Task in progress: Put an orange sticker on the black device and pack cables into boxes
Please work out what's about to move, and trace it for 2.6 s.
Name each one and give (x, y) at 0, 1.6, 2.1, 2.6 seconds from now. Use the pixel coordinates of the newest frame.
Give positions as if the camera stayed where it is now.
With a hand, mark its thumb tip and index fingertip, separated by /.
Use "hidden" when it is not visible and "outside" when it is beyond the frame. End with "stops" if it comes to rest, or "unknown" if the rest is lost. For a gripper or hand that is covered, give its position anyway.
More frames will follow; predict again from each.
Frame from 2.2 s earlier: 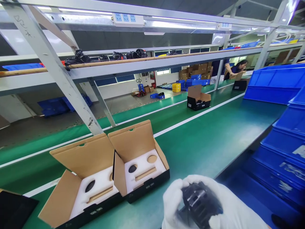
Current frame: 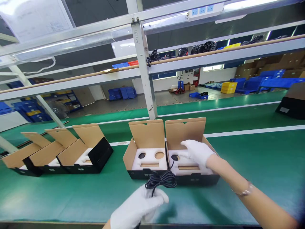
black round device with cable: (164, 176) (200, 144) (187, 148) (183, 153)
left hand: (164, 197)/(167, 202) (186, 124)/(195, 129) (175, 141)/(172, 140) (172, 160)/(173, 154)
right hand: (181, 161)/(183, 153) (192, 122)/(191, 123) (183, 134)/(184, 136) (184, 150)/(186, 150)

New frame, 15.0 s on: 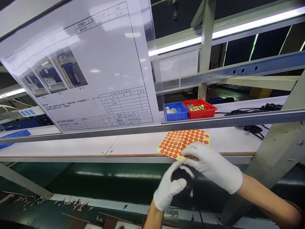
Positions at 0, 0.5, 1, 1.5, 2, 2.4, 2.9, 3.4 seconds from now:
black round device with cable: (183, 180) (181, 177) (172, 183) outside outside outside outside outside
left hand: (185, 181)/(188, 169) (185, 176)/(188, 169) (161, 165)/(176, 163) (141, 204)/(166, 209) (141, 220)/outside outside outside outside
right hand: (184, 159)/(183, 160) (186, 157)/(187, 160) (184, 154)/(186, 157) (181, 141)/(183, 141) outside outside outside outside

